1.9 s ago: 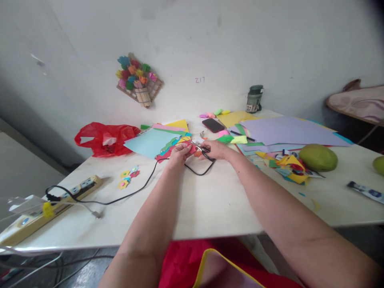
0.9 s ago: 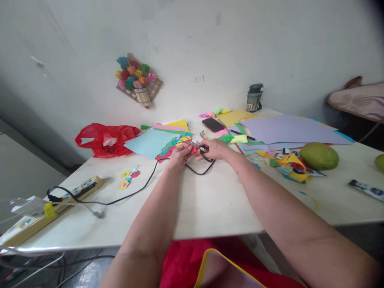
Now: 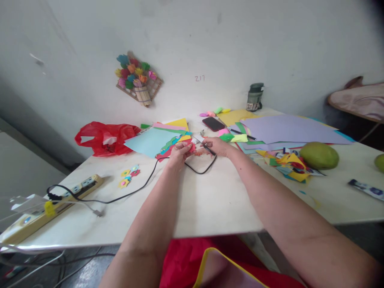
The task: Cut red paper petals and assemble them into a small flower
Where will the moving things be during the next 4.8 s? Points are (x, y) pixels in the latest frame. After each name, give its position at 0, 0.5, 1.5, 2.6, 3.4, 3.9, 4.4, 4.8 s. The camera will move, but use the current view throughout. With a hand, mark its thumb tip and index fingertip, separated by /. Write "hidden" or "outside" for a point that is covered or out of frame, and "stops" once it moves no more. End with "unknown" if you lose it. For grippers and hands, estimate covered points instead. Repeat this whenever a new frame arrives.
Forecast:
right hand: (198, 152)/(202, 150) (198, 152)/(204, 153) (199, 156)/(204, 155) (198, 157)/(204, 156) (198, 157)/(204, 155) (199, 156)/(204, 155) (198, 157)/(204, 155) (198, 147)/(201, 141)

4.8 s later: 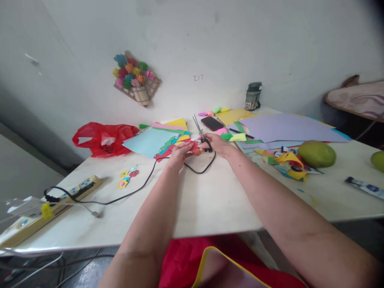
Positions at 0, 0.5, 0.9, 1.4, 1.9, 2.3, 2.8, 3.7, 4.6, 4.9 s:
black-handled scissors: (203, 137) (205, 133) (206, 134) (205, 134) (202, 136) (202, 144) stops
right hand: (196, 146)/(199, 141) (199, 142)/(201, 135) (202, 142)/(203, 135) (202, 142)/(202, 135) (197, 146)/(199, 141) (198, 149)/(203, 152) stops

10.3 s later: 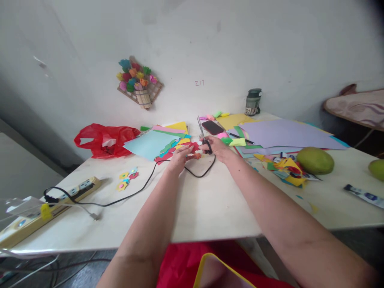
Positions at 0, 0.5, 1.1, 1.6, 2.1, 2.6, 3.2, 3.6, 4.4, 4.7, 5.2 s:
black-handled scissors: (204, 138) (204, 140) (206, 138) (202, 141) (202, 145) (202, 148) stops
right hand: (198, 147)/(201, 141) (200, 147)/(200, 140) (200, 146)/(203, 140) (199, 150)/(199, 142) (199, 150)/(203, 154) (200, 153)/(204, 157) (201, 155)/(203, 156) (198, 155)/(200, 155) stops

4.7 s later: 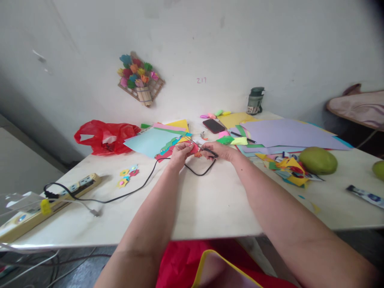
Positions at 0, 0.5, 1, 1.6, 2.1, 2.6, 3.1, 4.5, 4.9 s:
black-handled scissors: (203, 148) (203, 148) (205, 148) (206, 148) (206, 149) (206, 150) (206, 150) (205, 137) (203, 140)
right hand: (201, 155)/(202, 154) (200, 154)/(201, 153) (202, 153)/(207, 155) (204, 152)/(208, 155) (202, 154)/(207, 156) (203, 156)/(207, 157) (203, 156)/(208, 157) (198, 144)/(202, 138) (199, 147)/(200, 140)

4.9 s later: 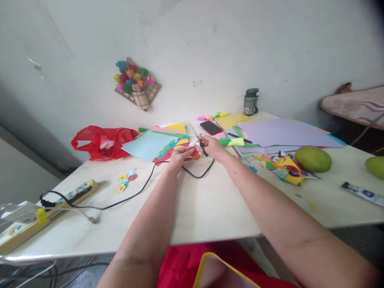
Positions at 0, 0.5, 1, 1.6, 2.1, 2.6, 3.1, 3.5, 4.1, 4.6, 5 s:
black-handled scissors: (200, 142) (200, 145) (199, 150) stops
right hand: (197, 150)/(198, 142) (198, 152)/(199, 151) (198, 154)/(200, 156) (198, 155)/(201, 156) (197, 155)/(199, 156) (198, 156)/(199, 156) (198, 156)/(199, 156) (199, 156)/(200, 156) (198, 155)/(203, 158) stops

